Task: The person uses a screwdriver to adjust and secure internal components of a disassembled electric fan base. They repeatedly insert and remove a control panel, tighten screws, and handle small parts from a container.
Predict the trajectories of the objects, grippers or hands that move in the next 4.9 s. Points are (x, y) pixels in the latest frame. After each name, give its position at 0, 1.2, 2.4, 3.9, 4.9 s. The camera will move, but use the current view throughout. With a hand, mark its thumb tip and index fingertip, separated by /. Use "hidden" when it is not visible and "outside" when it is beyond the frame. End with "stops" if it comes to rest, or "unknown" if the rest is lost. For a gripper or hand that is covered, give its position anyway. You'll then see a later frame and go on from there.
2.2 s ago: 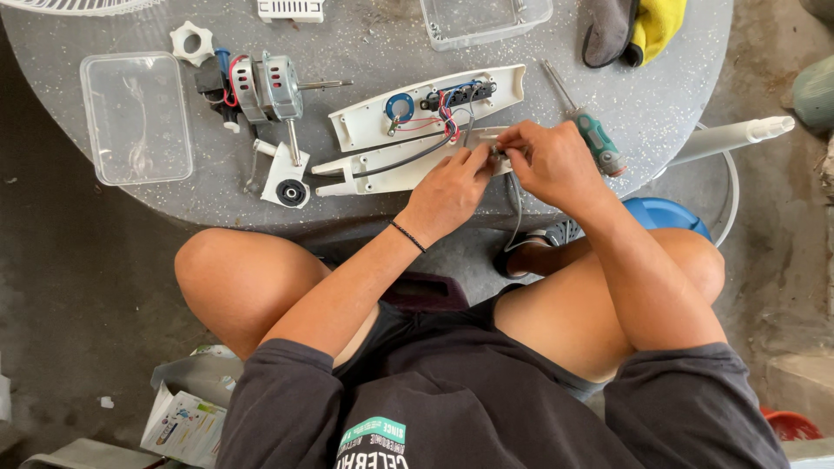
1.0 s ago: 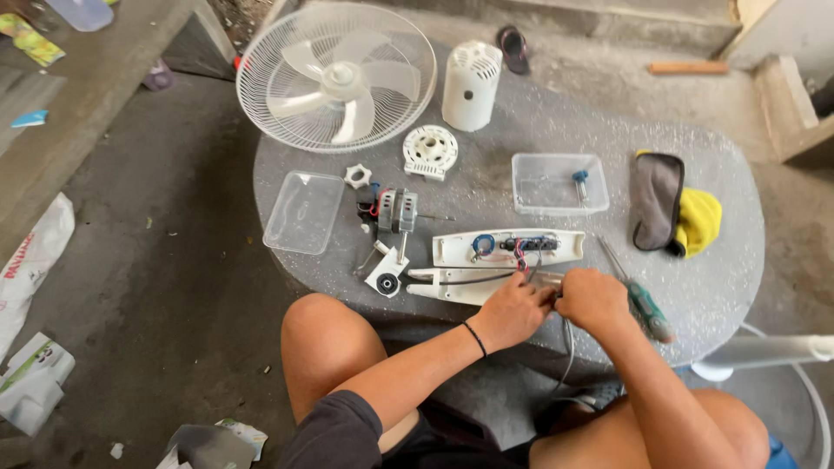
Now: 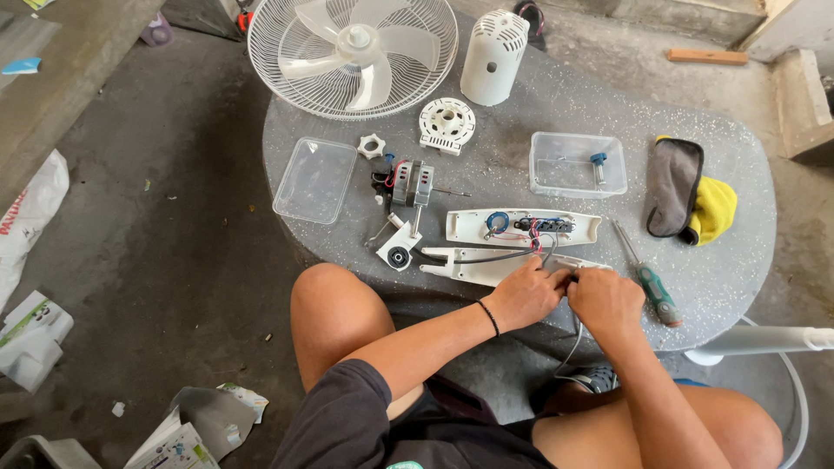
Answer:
white forked fan housing half: (495, 266) (496, 264) (491, 256) (493, 243) (491, 244)
left hand: (555, 293)/(556, 287) (555, 292)/(553, 286) (545, 291)/(562, 243) (542, 246)/(545, 232) (545, 245)/(543, 238)
right hand: (577, 282)/(583, 286) (575, 281)/(589, 285) (569, 280)/(587, 265) (545, 269)/(567, 245) (552, 264)/(558, 258)

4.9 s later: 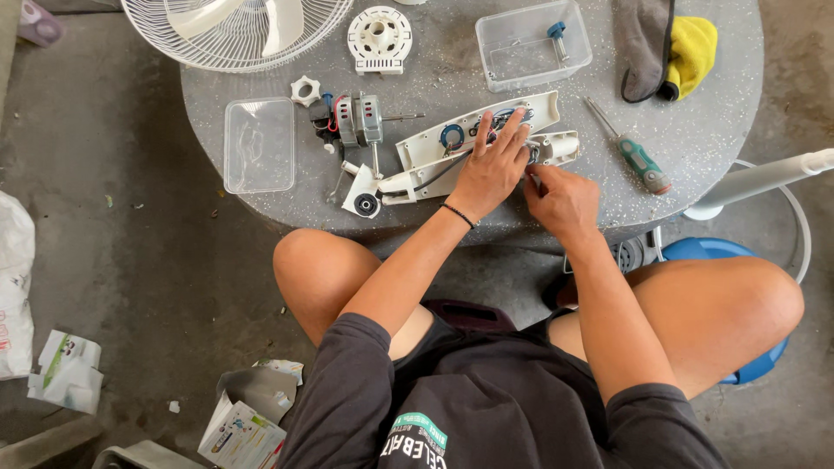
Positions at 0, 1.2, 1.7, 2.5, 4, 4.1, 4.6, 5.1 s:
white forked fan housing half: (459, 171) (451, 179) (455, 186) (455, 188) stops
gray power cord: hidden (555, 226) (557, 219) (564, 229) (568, 235) stops
left hand: (518, 157)/(514, 150) (506, 179)/(512, 171) (510, 197)/(512, 183) (510, 192)/(519, 180) (517, 196)/(525, 180) (517, 194)/(524, 181) (527, 188)/(526, 183) (520, 185)/(524, 182)
right hand: (529, 177)/(534, 169) (551, 183)/(548, 172) (552, 173)/(550, 160) (536, 171)/(536, 167) (539, 184)/(535, 181) (540, 183)/(535, 180) (540, 185)/(531, 179) (548, 189)/(533, 179)

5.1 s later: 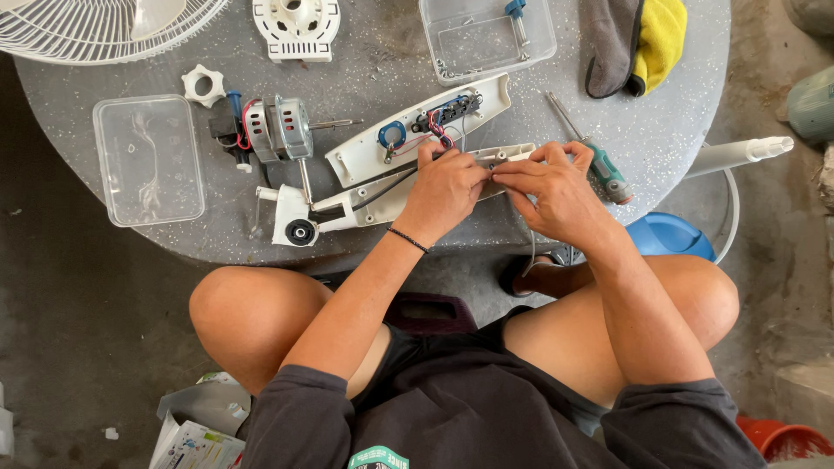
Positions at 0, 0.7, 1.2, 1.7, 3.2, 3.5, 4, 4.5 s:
green-handled screwdriver: (596, 155) (596, 155) (596, 155) (596, 155) (596, 155) (604, 145) (445, 99) (406, 92)
white forked fan housing half: (410, 193) (404, 191) (406, 190) (411, 189) (430, 186) (422, 188) stops
gray power cord: (533, 245) (527, 248) (523, 226) (530, 228) (530, 214) stops
left hand: (481, 182)/(486, 179) (482, 177)/(485, 164) (487, 174)/(488, 147) (491, 177)/(489, 151) (504, 172)/(497, 152) (500, 174)/(496, 154) (501, 170)/(493, 152) (498, 162)/(497, 147)
right hand: (514, 193)/(497, 181) (522, 201)/(497, 186) (534, 177)/(511, 157) (522, 174)/(517, 156) (609, 122)/(640, 109) (623, 163)/(643, 151) (484, 115)/(491, 90) (441, 106)/(447, 84)

